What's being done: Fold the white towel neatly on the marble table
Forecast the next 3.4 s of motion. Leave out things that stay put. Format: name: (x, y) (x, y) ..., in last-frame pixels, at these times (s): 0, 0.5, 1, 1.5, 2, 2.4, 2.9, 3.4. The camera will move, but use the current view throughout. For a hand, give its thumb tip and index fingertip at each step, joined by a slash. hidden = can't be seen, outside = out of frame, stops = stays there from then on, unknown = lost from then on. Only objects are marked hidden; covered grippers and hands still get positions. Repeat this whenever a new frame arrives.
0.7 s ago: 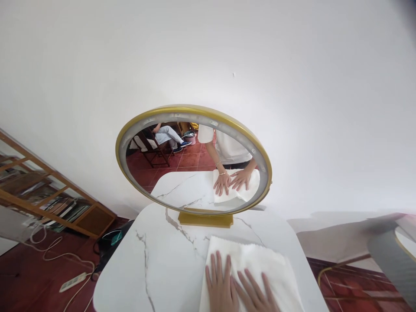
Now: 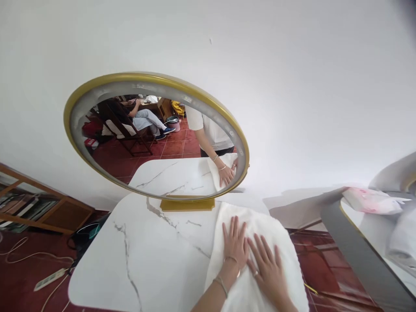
white towel: (255, 260) (247, 238) (260, 278) (252, 288) (252, 290) outside (206, 309) (212, 281)
left hand: (246, 240)/(246, 223) (233, 214)/(232, 202) (250, 248)/(252, 233) (238, 242)/(238, 233) (235, 252)/(237, 249) (219, 267)/(223, 275) (182, 258)/(182, 267) (167, 226)/(167, 228)
right hand: (250, 259)/(249, 240) (242, 226)/(237, 213) (259, 265)/(256, 246) (265, 296)/(261, 272) (257, 300)/(251, 277) (237, 285)/(232, 273) (262, 300)/(267, 295) (278, 249)/(283, 247)

